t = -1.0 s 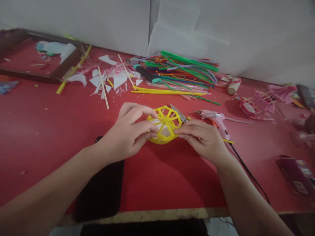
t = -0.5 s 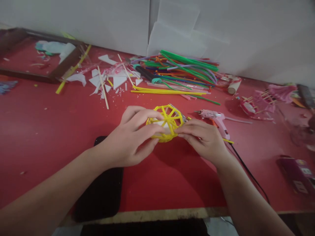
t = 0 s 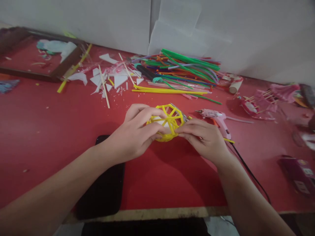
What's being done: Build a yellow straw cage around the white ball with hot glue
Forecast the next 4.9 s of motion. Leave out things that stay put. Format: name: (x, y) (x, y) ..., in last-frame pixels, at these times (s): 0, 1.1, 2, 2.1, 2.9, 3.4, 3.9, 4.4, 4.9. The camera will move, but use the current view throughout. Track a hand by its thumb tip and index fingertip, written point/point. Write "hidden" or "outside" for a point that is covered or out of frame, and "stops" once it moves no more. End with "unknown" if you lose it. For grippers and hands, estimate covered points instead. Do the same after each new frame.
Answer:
long yellow straw: (200, 137) (200, 137) (200, 137) (200, 137) (200, 138) (193, 138) (190, 138) (187, 138) (187, 136)
left hand: (158, 131)/(165, 133) (158, 128)/(161, 134) (157, 128)/(161, 134) (156, 129)/(163, 133) (152, 124)/(157, 132) (159, 136)/(160, 131) (159, 134)/(158, 132) (163, 137)/(163, 132) (162, 134)/(161, 134)
right hand: (181, 132)/(174, 133) (180, 133)/(173, 134) (180, 133)/(173, 134) (180, 132)/(173, 134) (179, 134)/(173, 135) (172, 137)/(167, 136) (174, 138)/(169, 132) (175, 138)/(168, 133) (178, 137)/(175, 131)

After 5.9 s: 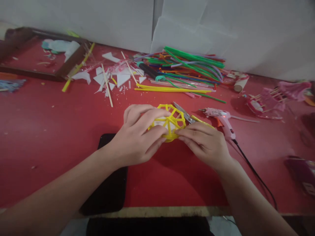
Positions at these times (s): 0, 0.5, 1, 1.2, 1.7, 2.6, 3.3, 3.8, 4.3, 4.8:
pink hot glue gun: (222, 117) (222, 117) (222, 117) (222, 117) (222, 117) (222, 117) (222, 117) (222, 117) (236, 112) (228, 122)
long yellow straw: (194, 133) (195, 134) (194, 132) (192, 134) (192, 145) (195, 161) (172, 186) (173, 184) (174, 180) (172, 178)
left hand: (162, 135)/(163, 134) (159, 133)/(162, 134) (161, 133)/(161, 134) (161, 134)/(162, 132) (161, 130)/(160, 130) (163, 131)/(161, 133) (163, 131)/(162, 133) (164, 132)/(164, 133) (163, 131)/(163, 130) (158, 128)/(162, 128)
right hand: (181, 136)/(173, 134) (181, 136)/(174, 135) (185, 131)/(174, 132) (184, 132)/(177, 128) (178, 141)/(181, 142) (178, 144)/(180, 151) (169, 151)/(174, 161) (209, 126)/(209, 128) (223, 123)/(233, 127) unknown

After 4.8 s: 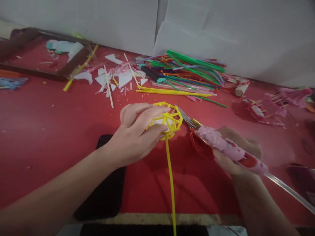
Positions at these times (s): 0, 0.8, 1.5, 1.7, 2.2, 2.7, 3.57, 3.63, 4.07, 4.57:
pink hot glue gun: (229, 127) (206, 157) (206, 157) (206, 157) (209, 156) (211, 156) (216, 152) (216, 152) (218, 151) (229, 113)

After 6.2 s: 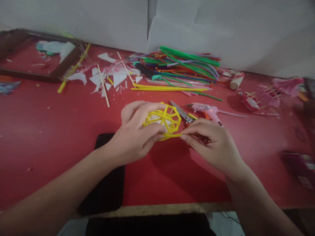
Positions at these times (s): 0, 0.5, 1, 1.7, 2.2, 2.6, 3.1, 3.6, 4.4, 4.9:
yellow straw cage with white ball: (162, 121) (163, 123) (164, 123) (165, 128) (168, 127) (169, 128) (166, 127) stops
long yellow straw: (194, 136) (192, 132) (192, 131) (194, 137) (195, 137) (194, 138) (191, 142) stops
left hand: (157, 131)/(161, 133) (158, 132)/(164, 135) (158, 132)/(164, 136) (159, 136)/(164, 141) (159, 136)/(164, 132) (162, 140)/(160, 131) (164, 139)/(164, 136) (165, 141)/(166, 138) (160, 141)/(164, 142) (164, 142)/(162, 139)
right hand: (182, 134)/(180, 137) (182, 133)/(180, 133) (180, 132)/(181, 134) (182, 138)/(176, 130) (183, 139)/(181, 134) (183, 140)/(180, 135) (176, 142)/(176, 139) (176, 143)/(173, 141) (180, 143)/(174, 139) (178, 143)/(172, 143)

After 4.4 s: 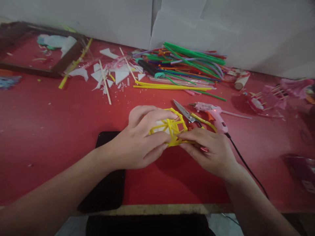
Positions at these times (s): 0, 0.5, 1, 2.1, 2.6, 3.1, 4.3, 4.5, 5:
yellow straw cage with white ball: (169, 127) (168, 126) (168, 125) (164, 123) (165, 123) (162, 121) stops
pink hot glue gun: (214, 111) (214, 111) (214, 111) (214, 111) (213, 111) (237, 121) (212, 148) stops
long yellow straw: (192, 143) (192, 143) (192, 141) (194, 153) (195, 145) (192, 139) (174, 137) stops
left hand: (162, 141)/(166, 142) (166, 141)/(164, 139) (162, 141)/(165, 137) (161, 139)/(164, 138) (160, 139)/(165, 139) (159, 135)/(163, 135) stops
right hand: (182, 143)/(176, 139) (180, 143)/(175, 143) (184, 139)/(177, 139) (196, 144)/(192, 143) (215, 122)/(217, 124) (216, 137)/(212, 128) (207, 151)/(203, 144) (207, 151)/(204, 145) (208, 153)/(206, 146)

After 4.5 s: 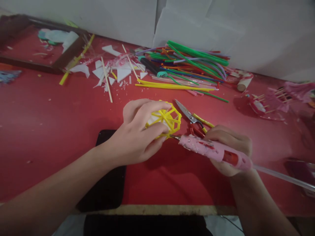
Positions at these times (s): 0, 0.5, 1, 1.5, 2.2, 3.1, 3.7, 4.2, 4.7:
pink hot glue gun: (214, 150) (215, 151) (218, 149) (222, 147) (224, 143) (214, 112) (216, 114) stops
long yellow straw: (176, 138) (176, 137) (177, 137) (181, 137) (189, 139) (193, 139) (185, 138) (186, 138) (188, 135)
right hand: (208, 153)/(205, 146) (209, 154)/(207, 148) (212, 152)/(210, 146) (214, 151)/(214, 145) (219, 145)/(219, 141) (216, 119)/(218, 119) (189, 140)/(186, 139) (192, 138)/(188, 141) (189, 134)/(186, 136)

